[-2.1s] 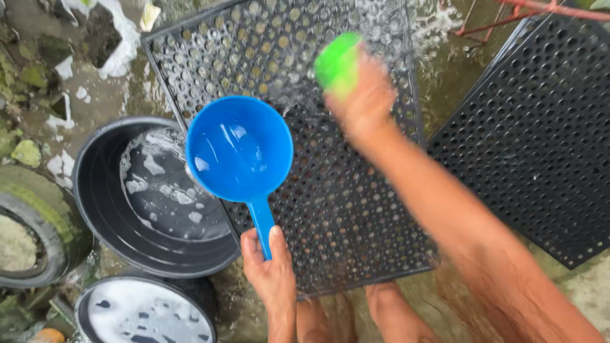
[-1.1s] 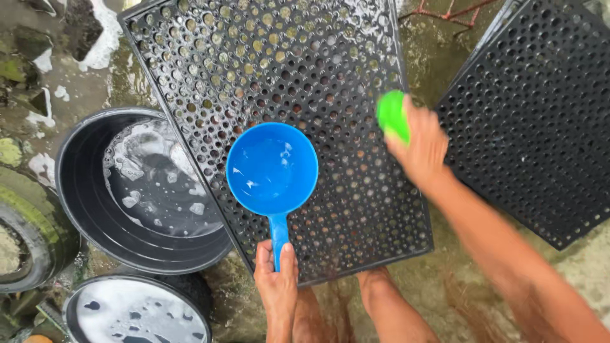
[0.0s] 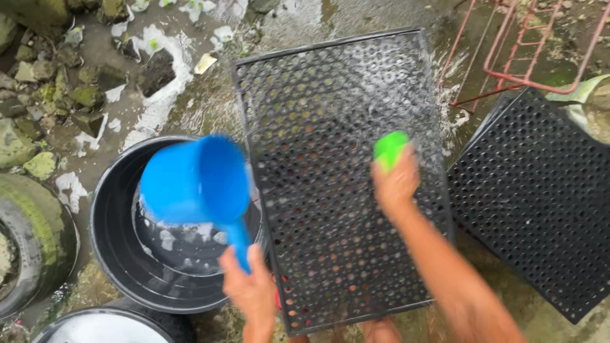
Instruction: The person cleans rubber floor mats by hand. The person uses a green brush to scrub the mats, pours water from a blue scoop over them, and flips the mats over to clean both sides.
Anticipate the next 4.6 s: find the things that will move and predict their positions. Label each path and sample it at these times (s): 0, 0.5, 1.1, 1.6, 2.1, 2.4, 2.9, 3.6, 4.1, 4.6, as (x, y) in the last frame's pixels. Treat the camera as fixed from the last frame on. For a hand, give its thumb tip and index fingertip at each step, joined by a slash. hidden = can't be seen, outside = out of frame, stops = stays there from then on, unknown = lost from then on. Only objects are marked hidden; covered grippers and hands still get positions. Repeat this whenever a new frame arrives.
blue plastic scoop: (198, 183) (198, 239) (210, 214) (216, 198) (283, 216) (316, 227) (326, 245) (347, 221) (339, 233) (338, 230)
green scrub brush: (390, 151) (388, 120) (411, 121) (424, 159) (437, 198) (414, 222) (400, 218) (423, 163) (453, 188) (435, 248)
black perforated rubber mat: (343, 181) (326, 164) (337, 176) (337, 173) (346, 191) (336, 215) (326, 221) (330, 227) stops
left hand: (255, 248)/(238, 247) (210, 261)/(203, 264) (223, 225)/(220, 227) (238, 253)/(238, 251) (305, 277)/(306, 274) (336, 282)/(337, 280) (353, 302)/(346, 298) (379, 293)/(375, 288) (372, 293)/(377, 299) (370, 289)/(374, 297)
right hand: (372, 169)/(401, 149) (375, 137)/(399, 116) (402, 139)/(420, 124) (411, 167)/(428, 157) (425, 200)/(431, 187) (402, 226)/(411, 216) (390, 229)/(404, 207) (421, 195)/(427, 161) (444, 214)/(456, 180) (439, 252)/(442, 225)

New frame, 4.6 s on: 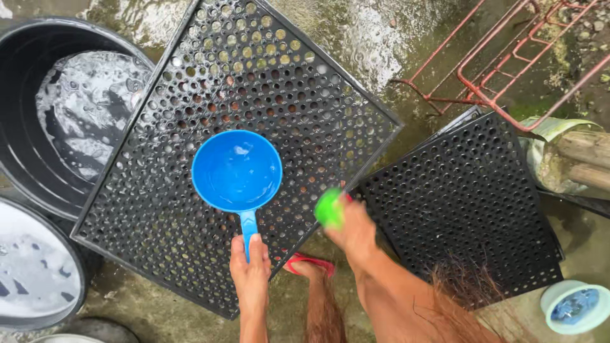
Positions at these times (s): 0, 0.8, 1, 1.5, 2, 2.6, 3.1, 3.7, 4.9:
blue plastic scoop: (237, 171) (232, 158) (238, 147) (258, 163) (205, 163) (222, 168) (224, 165) (214, 192) (180, 220)
green scrub brush: (331, 208) (382, 133) (299, 237) (300, 103) (360, 124) (351, 88) (360, 98) (328, 73) (210, 136)
left hand: (255, 237)/(258, 245) (251, 224)/(253, 231) (255, 216)/(256, 224) (280, 234)/(270, 235) (238, 227)/(242, 234) (243, 232)/(247, 238) (244, 231)/(246, 236) (231, 263)/(233, 272) (210, 284)/(214, 291)
right hand: (333, 213)/(343, 188) (362, 154)/(387, 129) (311, 241)/(316, 209) (293, 121)/(308, 88) (335, 125)/(356, 102) (322, 94)/(351, 85) (338, 106)/(370, 102) (323, 103)/(337, 58) (232, 147)/(224, 98)

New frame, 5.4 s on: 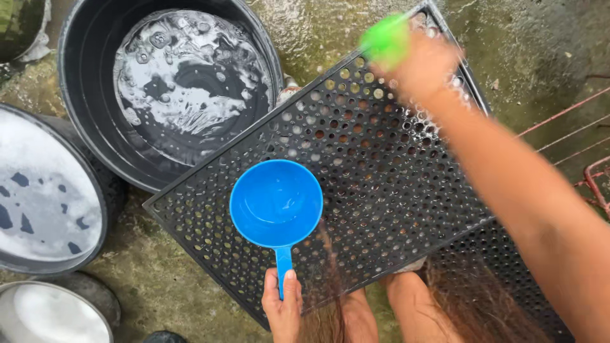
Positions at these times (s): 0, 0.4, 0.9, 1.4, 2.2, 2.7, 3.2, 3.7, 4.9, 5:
blue plastic scoop: (276, 204) (272, 189) (266, 129) (212, 241) (203, 248) (195, 247) (144, 197) (141, 98) (140, 155) (142, 162)
green scrub brush: (386, 41) (308, 143) (311, 175) (313, 203) (307, 227) (262, 215) (247, 241) (222, 155) (197, 163) (197, 154)
left hand: (291, 272)/(292, 280) (286, 261)/(287, 268) (279, 235)/(265, 228) (253, 299)/(243, 298) (212, 318)/(211, 313) (199, 313)/(199, 308) (152, 248)/(157, 246) (152, 138)/(141, 130) (129, 217)/(126, 210) (133, 219)/(133, 214)
right hand: (382, 64)/(421, 33) (314, 158)/(312, 119) (299, 104)/(307, 87) (320, 223)/(331, 197) (313, 244)/(328, 218) (272, 225)/(278, 196) (255, 245)/(244, 212) (224, 167)/(236, 140) (195, 175)/(196, 148) (197, 169)/(198, 143)

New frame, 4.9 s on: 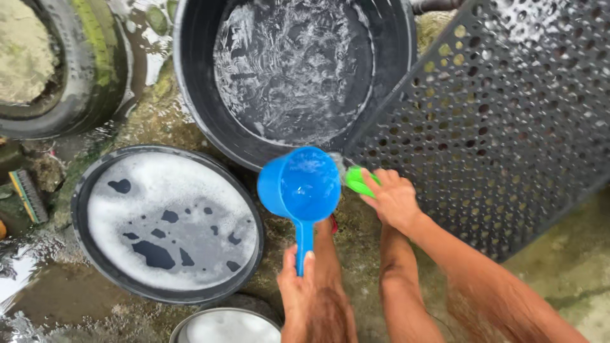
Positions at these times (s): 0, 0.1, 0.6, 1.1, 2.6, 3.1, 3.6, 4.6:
blue plastic scoop: (301, 185) (302, 192) (305, 184) (320, 181) (312, 175) (315, 181) (331, 183) (393, 200)
green scrub brush: (361, 181) (355, 171) (345, 157) hidden (378, 178) (463, 221) (473, 263) (408, 168)
black perforated rubber mat: (510, 110) (510, 110) (510, 110) (510, 110) (495, 128) (498, 136) (480, 159) (467, 167)
left hand: (309, 255)/(301, 248) (311, 258)/(306, 251) (315, 253)/(315, 248) (334, 246)/(330, 237) (325, 252)/(313, 243) (321, 258)/(310, 248) (319, 260)/(310, 248) (355, 274)/(356, 256)
right hand: (360, 195)/(359, 164) (358, 188)/(356, 158) (354, 177)/(351, 151) (351, 173)/(347, 156) (379, 192)/(381, 165) (435, 218)/(459, 211) (454, 255)/(480, 259) (398, 194)/(422, 181)

